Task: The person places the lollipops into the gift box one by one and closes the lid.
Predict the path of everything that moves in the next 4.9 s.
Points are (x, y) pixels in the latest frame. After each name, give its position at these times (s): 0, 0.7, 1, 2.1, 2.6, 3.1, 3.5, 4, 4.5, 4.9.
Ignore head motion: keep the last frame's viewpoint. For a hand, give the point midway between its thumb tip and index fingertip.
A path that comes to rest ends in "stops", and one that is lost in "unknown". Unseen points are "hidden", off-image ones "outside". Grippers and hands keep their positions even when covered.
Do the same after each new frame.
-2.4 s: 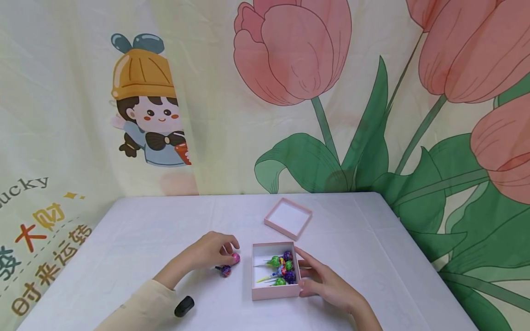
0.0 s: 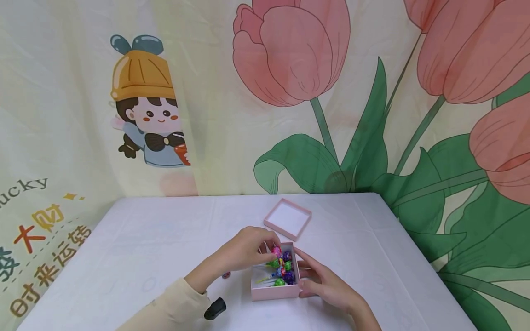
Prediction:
pink lollipop: (276, 251) (279, 263) (279, 267) (279, 275) stops
left hand: (264, 251) (266, 262) (266, 266) (265, 273) (265, 272) (247, 248) (227, 252) (217, 263) (215, 268) (214, 270)

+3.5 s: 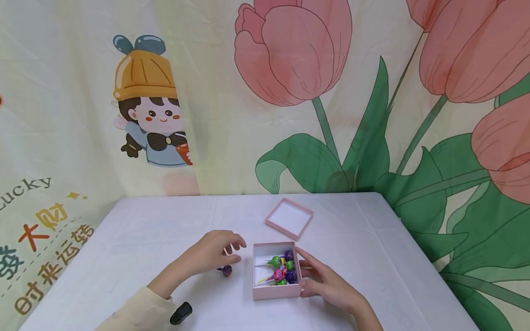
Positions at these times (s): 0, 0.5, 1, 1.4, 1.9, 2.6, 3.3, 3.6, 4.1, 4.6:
purple lollipop: (226, 270) (226, 270) (225, 269) (226, 270) (227, 267) (246, 256) (276, 261) (281, 263) (282, 272) (280, 277)
left hand: (229, 251) (219, 262) (216, 267) (216, 269) (217, 266) (235, 256) (263, 261) (267, 264) (268, 272) (267, 276)

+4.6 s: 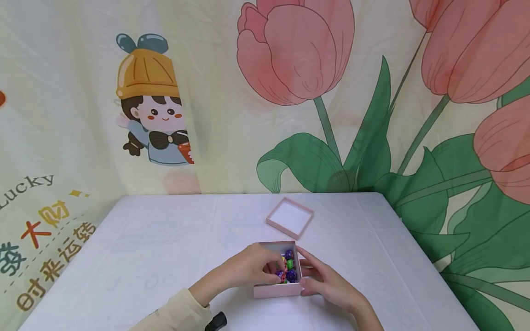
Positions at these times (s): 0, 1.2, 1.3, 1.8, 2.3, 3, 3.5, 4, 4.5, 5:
pink gift box lid: (291, 218) (291, 218) (291, 218) (291, 218) (291, 218) (291, 218) (289, 217) (288, 217) (285, 217) (280, 210)
left hand: (267, 275) (258, 264) (254, 259) (239, 229) (246, 209) (252, 207) (258, 207) (258, 211) (254, 214) (249, 207)
right hand: (282, 258) (282, 258) (282, 258) (289, 250) (295, 226) (295, 219) (292, 218) (290, 219) (288, 218) (286, 210)

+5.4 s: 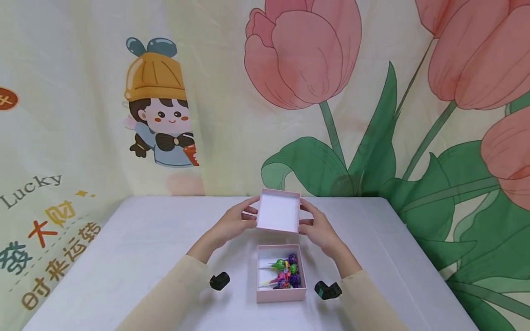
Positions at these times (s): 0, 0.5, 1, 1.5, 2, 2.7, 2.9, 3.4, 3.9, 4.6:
pink gift box lid: (278, 211) (276, 216) (274, 222) (278, 223) (274, 228) (276, 223) (276, 222) (277, 219) stops
left hand: (245, 208) (242, 215) (239, 221) (243, 220) (240, 216) (242, 212) (241, 212) (242, 217) stops

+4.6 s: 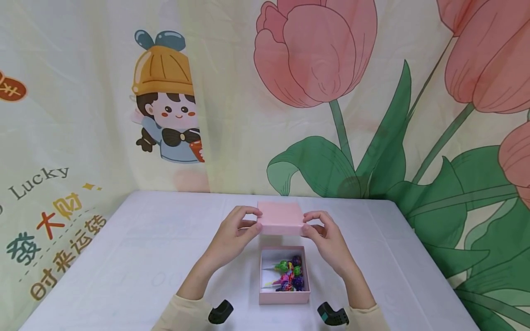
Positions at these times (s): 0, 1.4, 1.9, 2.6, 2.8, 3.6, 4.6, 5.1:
pink gift box lid: (281, 218) (282, 218) (282, 219) (284, 231) (285, 237) (287, 254) (284, 264) (284, 266)
left hand: (249, 218) (249, 219) (249, 220) (250, 231) (250, 236) (250, 253) (248, 262) (247, 265)
right hand: (288, 221) (288, 219) (288, 221) (291, 232) (292, 237) (294, 255) (293, 265) (292, 268)

